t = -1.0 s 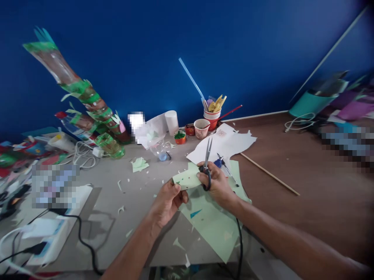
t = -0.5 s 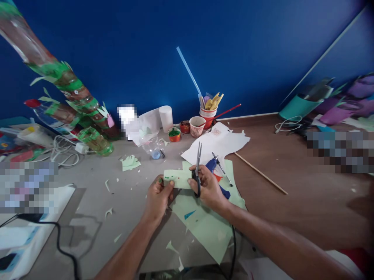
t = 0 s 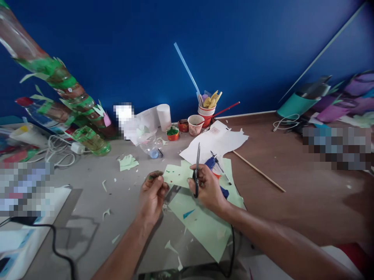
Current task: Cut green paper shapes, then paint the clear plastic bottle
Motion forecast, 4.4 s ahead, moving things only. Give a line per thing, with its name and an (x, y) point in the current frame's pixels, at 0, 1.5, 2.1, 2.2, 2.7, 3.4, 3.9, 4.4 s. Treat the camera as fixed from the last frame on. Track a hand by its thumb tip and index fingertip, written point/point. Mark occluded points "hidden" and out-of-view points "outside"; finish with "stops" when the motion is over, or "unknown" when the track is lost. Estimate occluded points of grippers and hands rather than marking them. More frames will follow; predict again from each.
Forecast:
black-handled scissors: (197, 172) (197, 172) (194, 173) (191, 177) (181, 193) (182, 191) (184, 187) (186, 186)
small light green paper piece: (177, 177) (168, 178) (168, 178) (160, 172) (161, 171) (165, 172) (166, 171) (169, 170)
left hand: (163, 175)/(160, 174) (176, 183)/(176, 187) (168, 178)/(165, 179) (161, 175)/(158, 179) (159, 175)/(158, 182) (165, 176)/(163, 183) (165, 177)/(165, 182) (170, 180)/(169, 179)
right hand: (187, 181)/(190, 170) (183, 184)/(189, 169) (183, 185)/(187, 173) (180, 190)/(184, 179) (177, 202)/(177, 190) (178, 199)/(178, 188) (177, 197)/(179, 188) (177, 193)/(181, 186)

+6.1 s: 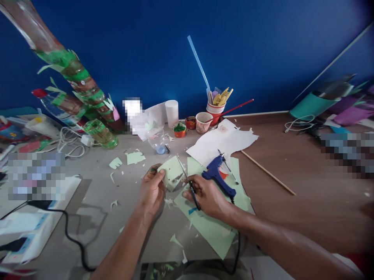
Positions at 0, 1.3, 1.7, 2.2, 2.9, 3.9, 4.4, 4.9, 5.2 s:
black-handled scissors: (189, 184) (184, 199) (182, 196) (182, 194) (183, 191) (186, 190) (190, 187) stops
small light green paper piece: (171, 172) (164, 175) (165, 175) (165, 173) (170, 174) (179, 176) (181, 173) stops
left hand: (166, 169)/(161, 167) (157, 167)/(149, 161) (158, 166)/(150, 161) (159, 166)/(156, 163) (163, 167)/(158, 164) (178, 173)/(177, 172) (181, 179)/(181, 179) (173, 174)/(176, 178) (180, 178)/(177, 182)
right hand: (184, 193)/(185, 186) (183, 208)/(183, 202) (184, 207)/(186, 203) (184, 204)/(187, 201) (184, 203)/(185, 197) (184, 202)/(188, 197) (182, 198)/(184, 189) (181, 204)/(186, 194) (182, 202)/(185, 191)

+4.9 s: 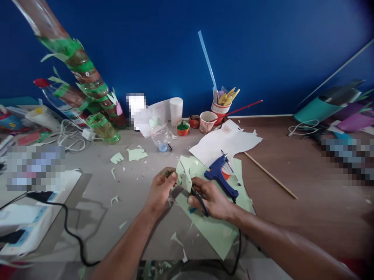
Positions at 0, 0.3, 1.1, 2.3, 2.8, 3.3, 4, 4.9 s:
small light green paper piece: (185, 173) (186, 173) (185, 173) (183, 173) (182, 172) (181, 171) (181, 169) (173, 169)
left hand: (176, 173)/(178, 176) (183, 177)/(180, 180) (184, 177)/(183, 180) (182, 177)/(183, 179) (183, 177)/(184, 178) (179, 174)/(181, 175) (175, 172)/(176, 177) (164, 164)/(161, 168)
right hand: (184, 203)/(188, 193) (186, 201)/(188, 190) (191, 199)/(189, 195) (186, 202)/(189, 193) (184, 201)/(191, 193) (183, 200)/(194, 193) (183, 196)/(191, 190) (184, 196)/(186, 190)

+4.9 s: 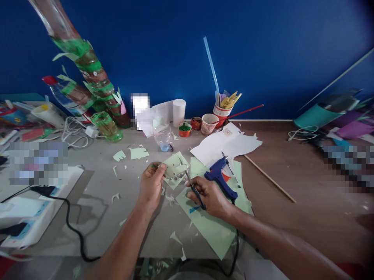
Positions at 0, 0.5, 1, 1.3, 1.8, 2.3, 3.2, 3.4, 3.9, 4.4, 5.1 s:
black-handled scissors: (191, 185) (188, 188) (185, 194) (186, 195) (186, 194) (186, 195) (187, 195) (187, 192) (189, 191) (197, 190) (192, 193)
small light green paper piece: (175, 168) (168, 172) (159, 174) (159, 175) (159, 175) (159, 175) (157, 172) (160, 168) (159, 165) (154, 166) (159, 167)
left hand: (167, 163)/(163, 167) (158, 160)/(153, 164) (153, 159)/(150, 163) (156, 159)/(151, 164) (156, 160)/(150, 164) (158, 160)/(152, 165) (151, 158)/(148, 164) (155, 161)/(150, 159) (157, 162)/(150, 162) (154, 160)/(146, 163) (157, 161)/(150, 163)
right hand: (185, 195)/(187, 189) (185, 201)/(187, 196) (185, 206)/(188, 202) (185, 206)/(188, 201) (186, 206)/(188, 200) (186, 209)/(189, 203) (185, 215)/(188, 205) (184, 212)/(188, 202) (187, 210)/(189, 201) (197, 210)/(196, 199) (191, 214)/(192, 203)

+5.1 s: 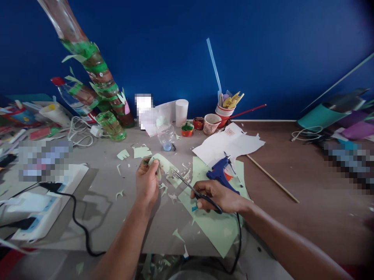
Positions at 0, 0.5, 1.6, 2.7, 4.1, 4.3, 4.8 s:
black-handled scissors: (195, 191) (193, 189) (191, 189) (191, 189) (192, 186) (193, 185) (196, 179)
small light green paper piece: (162, 165) (167, 167) (173, 171) (173, 171) (177, 174) (178, 174) (171, 169)
left hand: (160, 159)/(153, 161) (167, 161)/(162, 163) (173, 164)/(168, 167) (173, 164)/(168, 166) (178, 168)/(174, 167) (178, 168)/(173, 168) (168, 162)/(164, 163)
right hand: (194, 211)/(194, 201) (188, 206)/(191, 197) (183, 202)/(190, 196) (184, 201)/(190, 197) (185, 196)/(191, 194) (186, 196)/(192, 194) (193, 186)/(194, 187)

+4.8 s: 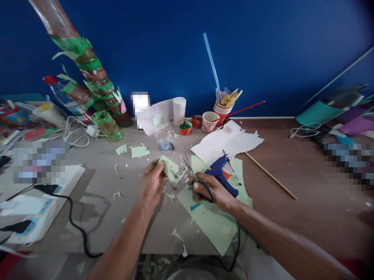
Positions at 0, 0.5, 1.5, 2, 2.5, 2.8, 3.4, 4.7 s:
black-handled scissors: (194, 178) (191, 185) (190, 187) stops
small light green paper piece: (169, 168) (170, 169) (172, 171) (173, 171) (173, 171) (173, 171) (172, 172) (176, 173)
left hand: (165, 161)/(162, 163) (166, 161)/(163, 164) (168, 163)/(167, 165) (169, 163)/(168, 166) (169, 163)/(168, 164) (169, 163)/(169, 160) (168, 163)/(168, 158) (174, 164)/(170, 166)
right hand: (191, 185)/(192, 187) (186, 198)/(190, 193) (185, 202)/(188, 195) stops

